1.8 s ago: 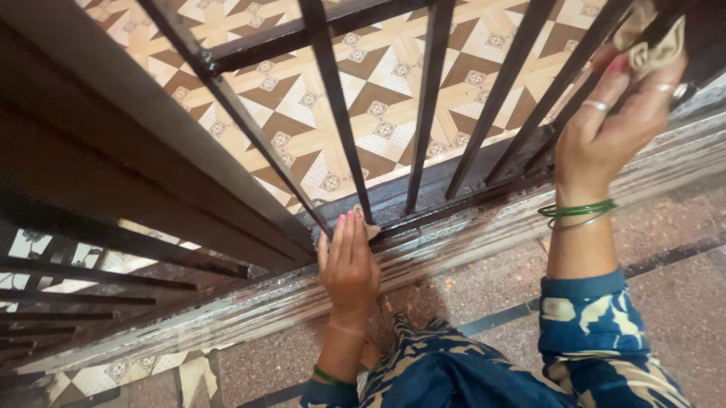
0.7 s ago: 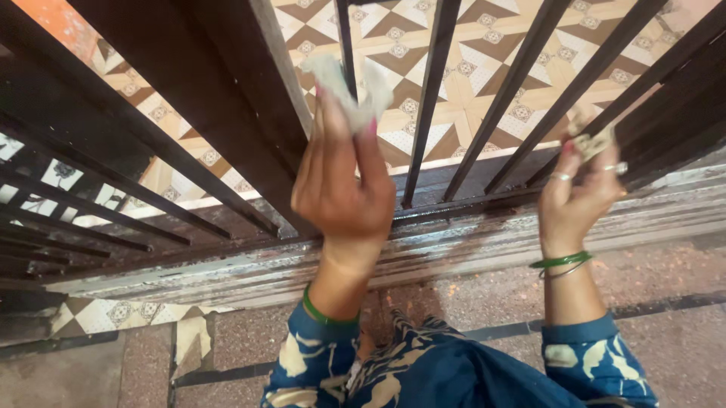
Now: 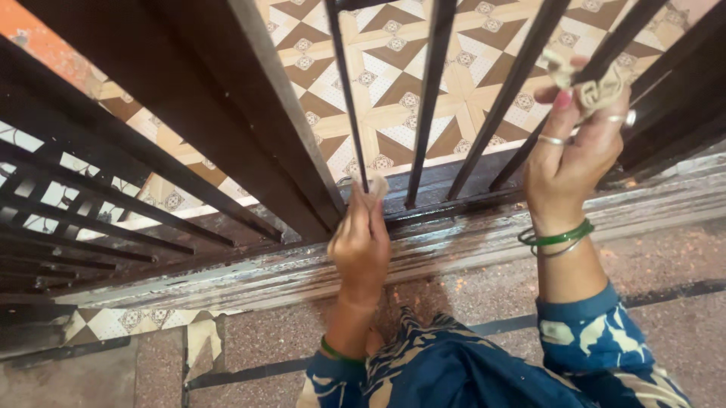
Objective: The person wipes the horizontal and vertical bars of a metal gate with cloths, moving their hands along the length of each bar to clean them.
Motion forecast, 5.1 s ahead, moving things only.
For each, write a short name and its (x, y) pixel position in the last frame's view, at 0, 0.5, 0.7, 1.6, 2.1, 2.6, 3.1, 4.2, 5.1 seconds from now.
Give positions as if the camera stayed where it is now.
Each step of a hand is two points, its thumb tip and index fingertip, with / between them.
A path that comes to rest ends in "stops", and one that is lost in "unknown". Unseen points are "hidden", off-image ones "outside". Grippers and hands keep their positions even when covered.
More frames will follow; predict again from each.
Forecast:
small off-white cloth: (372, 188) (424, 127) (414, 155) (265, 243) (260, 232) (273, 224) (271, 214) (257, 230) (248, 244)
crumpled beige cloth: (592, 86) (498, 179) (527, 192) (464, 194) (402, 221) (386, 212) (384, 207) (298, 212) (285, 246)
left hand: (374, 201)/(353, 182) (428, 148)/(393, 115) (423, 160)/(394, 133) (272, 257)/(250, 239) (261, 242)/(245, 225) (270, 234)/(254, 218) (271, 229)/(256, 211) (253, 250)/(253, 226) (246, 264)/(241, 241)
right hand: (566, 89)/(574, 64) (495, 186)/(498, 171) (513, 189)/(517, 171) (456, 204)/(459, 176) (404, 223)/(394, 208) (394, 220)/(384, 209) (401, 219)/(379, 183) (310, 242)/(293, 208) (303, 263)/(271, 233)

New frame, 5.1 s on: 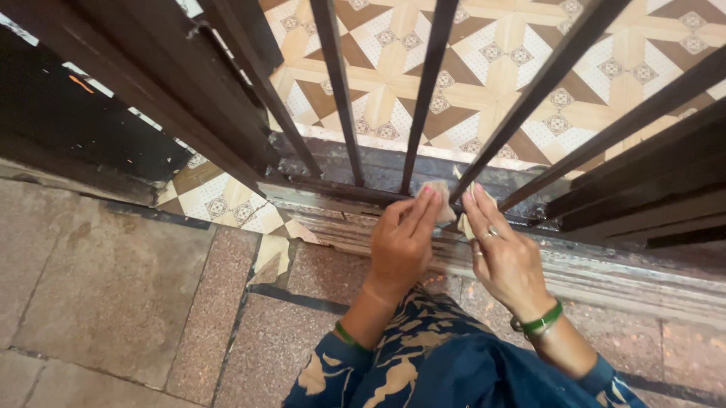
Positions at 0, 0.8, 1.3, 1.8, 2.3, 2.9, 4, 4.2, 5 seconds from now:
small off-white cloth: (438, 199) (421, 190) (391, 177) (363, 200) (350, 167) (333, 75) (362, 160) (356, 177) (386, 162)
crumpled beige cloth: (470, 215) (452, 205) (423, 198) (419, 212) (378, 185) (444, 68) (513, 106) (485, 141) (578, 136)
left hand: (424, 220)/(436, 194) (407, 217)/(415, 186) (383, 204)/(385, 169) (355, 212)/(354, 189) (344, 184)/(339, 154) (337, 108)/(303, 73) (359, 171)/(346, 159) (359, 185)/(348, 165) (385, 171)/(368, 159)
right hand: (478, 240)/(465, 196) (470, 240)/(448, 191) (445, 228)/(416, 184) (434, 232)/(403, 197) (397, 212)/(375, 173) (429, 127)/(479, 58) (499, 125)/(542, 68) (464, 138)/(465, 118) (571, 147)/(608, 86)

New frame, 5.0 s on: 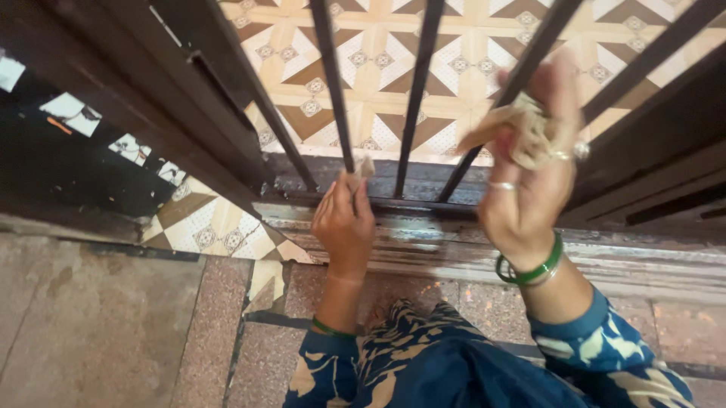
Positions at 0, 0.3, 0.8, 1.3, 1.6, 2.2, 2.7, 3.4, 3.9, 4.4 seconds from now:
small off-white cloth: (361, 172) (346, 190) (476, 93) (430, 189) (435, 193) (425, 194) (428, 197) (495, 185) (483, 192) (472, 217)
crumpled beige cloth: (520, 130) (469, 152) (505, 152) (550, 151) (523, 162) (524, 225) (619, 130) (521, 204) (516, 206) (513, 204)
left hand: (361, 181)/(344, 171) (348, 198)/(339, 180) (472, 120)/(450, 81) (434, 191)/(422, 174) (431, 202)/(422, 177) (419, 204)/(413, 182) (422, 203)/(416, 183) (482, 195)/(473, 155) (478, 202)/(470, 173) (447, 226)/(457, 203)
right hand: (515, 140)/(538, 84) (458, 153)/(464, 124) (432, 221)/(431, 191) (527, 156)/(552, 107) (498, 159)/(495, 143) (529, 235)/(543, 211) (589, 153)/(617, 143) (509, 219)/(514, 208) (511, 224)/(529, 199) (492, 230)/(487, 198)

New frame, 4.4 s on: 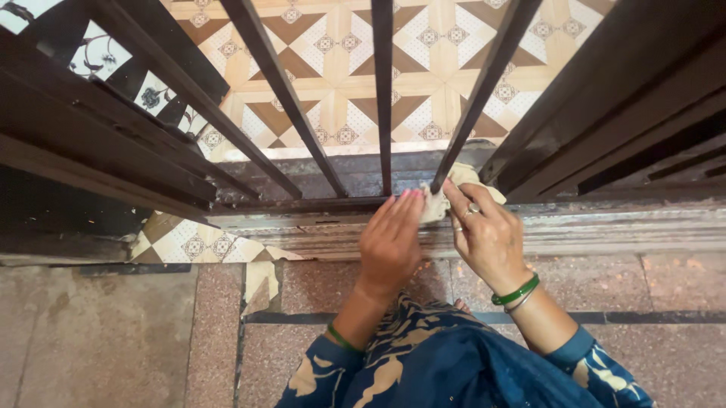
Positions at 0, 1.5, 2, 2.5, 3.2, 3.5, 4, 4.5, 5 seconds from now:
small off-white cloth: (432, 204) (327, 183) (333, 196) (294, 179) (256, 198) (252, 180) (246, 199) (277, 205) (282, 166)
crumpled beige cloth: (472, 185) (425, 204) (384, 180) (387, 184) (338, 182) (343, 201) (354, 205) (461, 196) (516, 134)
left hand: (409, 216)/(415, 192) (332, 208)/(329, 177) (332, 221)/(329, 191) (298, 199)/(291, 171) (260, 219)/(251, 195) (253, 203)/(243, 175) (255, 220)/(243, 197) (282, 214)/(263, 194) (299, 174)/(284, 159)
right hand: (455, 213)/(444, 182) (424, 219)/(401, 195) (398, 207)/(366, 167) (398, 216)/(364, 176) (352, 210)/(315, 174) (347, 212)/(315, 193) (371, 217)/(343, 189) (455, 207)/(456, 189) (504, 133)/(502, 132)

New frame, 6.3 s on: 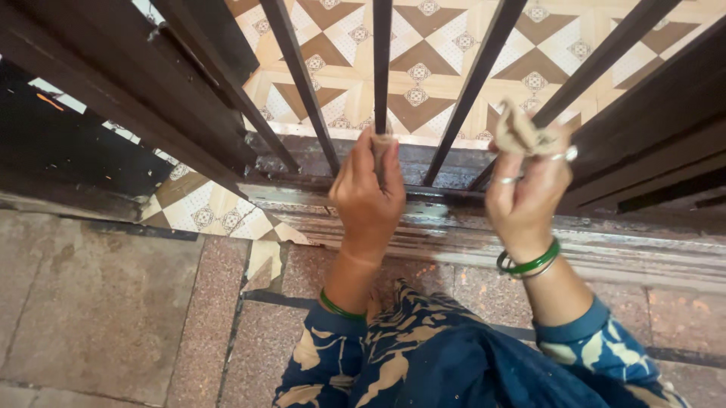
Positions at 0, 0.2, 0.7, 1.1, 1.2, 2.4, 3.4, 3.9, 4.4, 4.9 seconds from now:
small off-white cloth: (382, 147) (378, 162) (277, 65) (319, 94) (329, 126) (285, 110) (372, 124) (446, 178) (601, 134) (537, 151)
crumpled beige cloth: (524, 134) (481, 169) (532, 95) (467, 100) (447, 142) (398, 142) (586, 171) (572, 178) outside outside
left hand: (392, 143)/(370, 127) (387, 163)/(370, 149) (310, 87)/(267, 59) (337, 101)/(309, 80) (341, 120)/(320, 102) (296, 118)/(276, 101) (389, 135)/(382, 119) (464, 187)/(448, 153) (616, 135)/(609, 104) (551, 163)/(539, 141)
right hand: (514, 144)/(519, 123) (482, 176)/(484, 162) (512, 128)/(546, 67) (457, 102)/(459, 85) (442, 140)/(441, 127) (399, 148)/(387, 133) (523, 179)/(595, 141) (560, 194)/(573, 151) outside (721, 176)/outside

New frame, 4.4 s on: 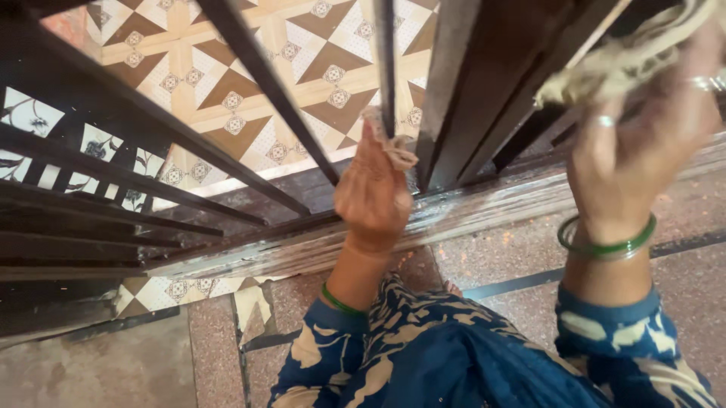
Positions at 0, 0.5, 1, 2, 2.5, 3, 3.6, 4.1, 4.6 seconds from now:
small off-white cloth: (391, 145) (343, 179) (529, 118) (526, 181) (543, 95) (514, 139) (506, 155) (508, 154) (500, 152)
crumpled beige cloth: (613, 66) (507, 141) (510, 141) (516, 140) (697, 129) (581, 118) outside (667, 77) outside
left hand: (407, 140)/(381, 120) (359, 185)/(343, 169) (490, 132)/(510, 97) (493, 180)/(509, 158) (550, 116)/(522, 87) (510, 149)/(490, 135) (507, 162)/(489, 144) stops
right hand: (611, 73)/(652, 25) (503, 145)/(495, 115) (453, 191)/(456, 163) (481, 182)/(495, 148) (687, 147)/(702, 87) (589, 114)/(580, 100) (725, 131)/(716, 107) (669, 89)/(664, 92) outside

